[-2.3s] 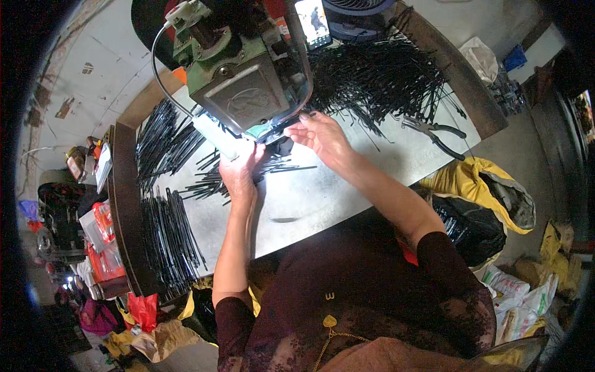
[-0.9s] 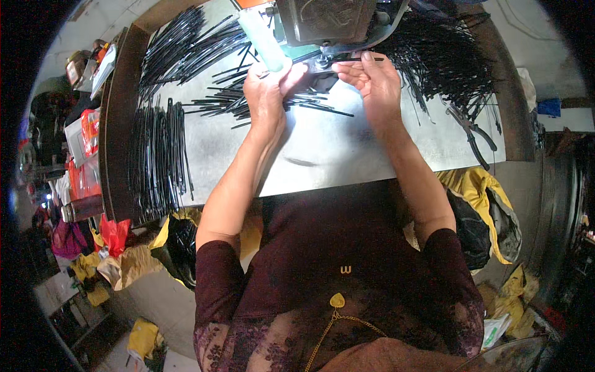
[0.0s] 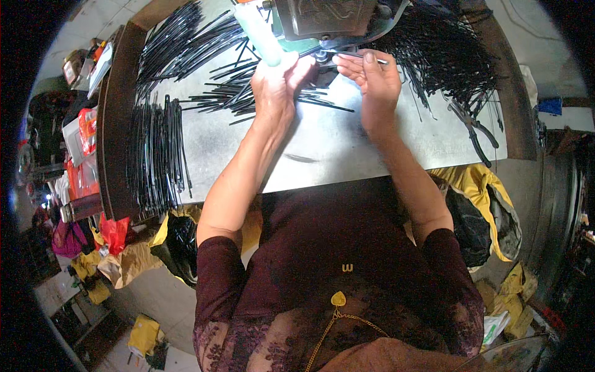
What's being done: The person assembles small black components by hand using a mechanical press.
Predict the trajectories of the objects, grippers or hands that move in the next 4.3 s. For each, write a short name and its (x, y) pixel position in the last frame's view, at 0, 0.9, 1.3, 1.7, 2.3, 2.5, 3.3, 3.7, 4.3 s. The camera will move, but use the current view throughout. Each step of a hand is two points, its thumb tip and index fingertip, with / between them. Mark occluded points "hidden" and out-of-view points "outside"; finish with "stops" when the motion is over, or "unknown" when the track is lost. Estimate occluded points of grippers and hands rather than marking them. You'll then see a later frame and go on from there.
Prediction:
black metal rib: (346, 54) (342, 52) (343, 52) (343, 49) (328, 55) hidden hidden hidden hidden
bunch of black metal ribs: hidden hidden hidden hidden hidden (268, 74) (279, 113) (284, 119) (284, 122)
left hand: (292, 57)/(288, 54) (295, 54)/(295, 53) (296, 58)/(297, 57) (297, 55)/(298, 54) (276, 55)/(277, 52) (252, 61)/(257, 58) (270, 63)/(274, 62) (270, 64)/(273, 65) (276, 63)/(279, 64)
right hand: (372, 53)/(362, 52) (371, 52)/(357, 56) (372, 50)/(360, 51) (372, 49)/(358, 52) (369, 53)/(357, 56) (433, 66)/(430, 58) (462, 76)/(458, 67) (461, 70)/(463, 63) (457, 62)/(463, 50)

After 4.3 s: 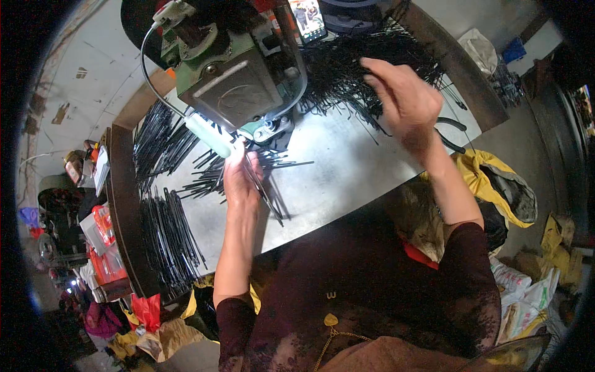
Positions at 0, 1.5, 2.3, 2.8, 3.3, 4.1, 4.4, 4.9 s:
bunch of black metal ribs: (262, 189) (272, 184) (274, 182) (270, 183) (266, 185) (292, 180) (292, 177) (292, 171)
thin black wire rod: (374, 82) (310, 172) (316, 172) (319, 171) (322, 169) (318, 176) (321, 170) (314, 167)
left hand: (239, 143)/(243, 142) (267, 130)/(268, 132) (270, 128)/(270, 124) (267, 126)/(270, 125) (265, 123)/(267, 125) (276, 139)/(275, 137) (274, 136)/(269, 132) (272, 133)/(269, 136)
right hand: (371, 83)/(368, 70) (273, 125)/(273, 128) (276, 123)/(278, 130) (277, 123)/(277, 129) (276, 124)/(278, 130) (285, 134)/(282, 142) (284, 132)/(281, 140) (280, 129)/(281, 141)

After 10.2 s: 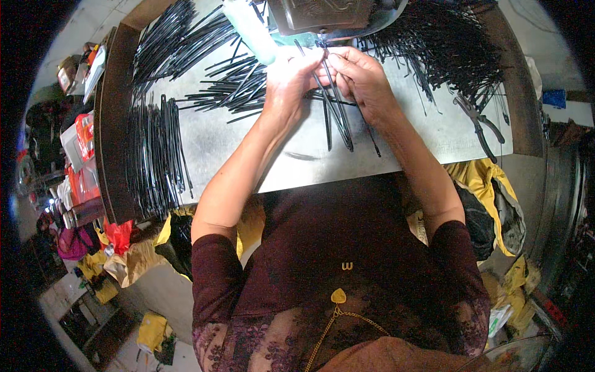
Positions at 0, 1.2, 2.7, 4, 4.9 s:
left hand: (317, 54)/(318, 53) (321, 54)/(324, 57) (322, 53)/(321, 56) (320, 51)/(319, 55) (98, 236)/(95, 248)
right hand: (334, 56)/(324, 60) (338, 56)/(325, 58) (332, 58)/(321, 62) (330, 56)/(320, 59) (251, 139)/(248, 139)

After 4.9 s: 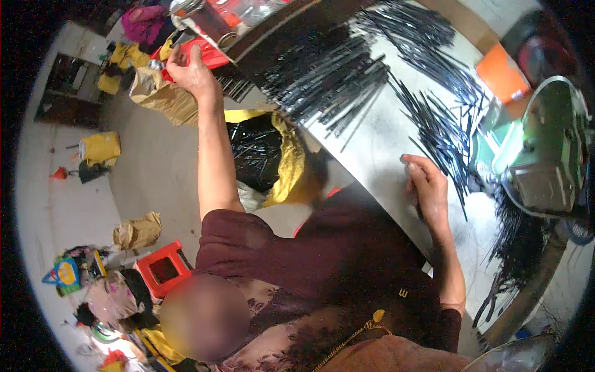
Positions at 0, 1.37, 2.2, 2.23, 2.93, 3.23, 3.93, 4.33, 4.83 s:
purple thermos flask: (205, 19) (180, 54) (169, 50) (169, 50) (169, 49) (191, 58) (212, 28) (210, 21) (210, 21)
purple steel thermos cup: (228, 41) (228, 41) (228, 41) (228, 41) (228, 41) (228, 41) (228, 41) (228, 41) (215, 37)
left hand: (202, 43)/(183, 45) (193, 56)/(176, 40) (181, 43)/(184, 27) (180, 42)/(183, 26) (180, 40)/(183, 22) (203, 57)/(195, 38) (210, 13)/(190, 15) (211, 40)/(200, 39) (228, 37)/(213, 35)

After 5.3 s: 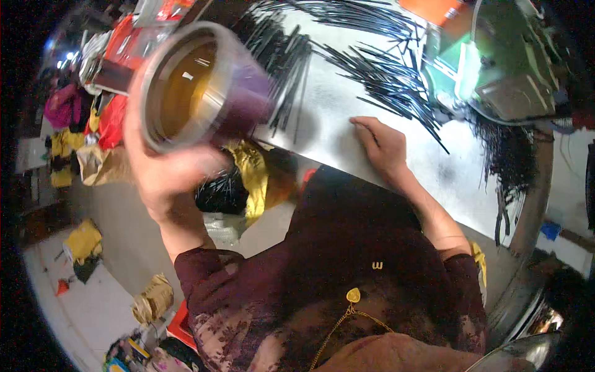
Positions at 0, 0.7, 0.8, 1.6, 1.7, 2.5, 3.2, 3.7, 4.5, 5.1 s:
purple steel thermos cup: (203, 88) (439, 249) (440, 281) (479, 258) (399, 169) (131, 96) hidden hidden hidden hidden
black metal rib: (436, 136) (436, 136) (436, 136) (436, 136) (436, 136) (436, 136) (430, 134) (424, 144) (423, 108) (453, 123)
thin black wire rod: hidden hidden hidden hidden hidden hidden hidden hidden (455, 144) (446, 159)
left hand: (211, 141)/(179, 40) (504, 270)/(496, 213) (512, 260)/(503, 205) (518, 241)/(521, 177) (418, 259)/(400, 41) (136, 96)/(133, 93) (121, 117)/(109, 121) (444, 152)/(442, 146) (429, 123)/(429, 116) (451, 134)/(450, 128)
right hand: (360, 129)/(355, 122) (354, 130)/(350, 123) (355, 131)/(352, 123) (356, 142)/(352, 134) (368, 140)/(362, 134) (349, 136)/(346, 129) (445, 153)/(445, 143) (436, 178)/(433, 173) (456, 149)/(460, 157) (445, 176)/(440, 177)

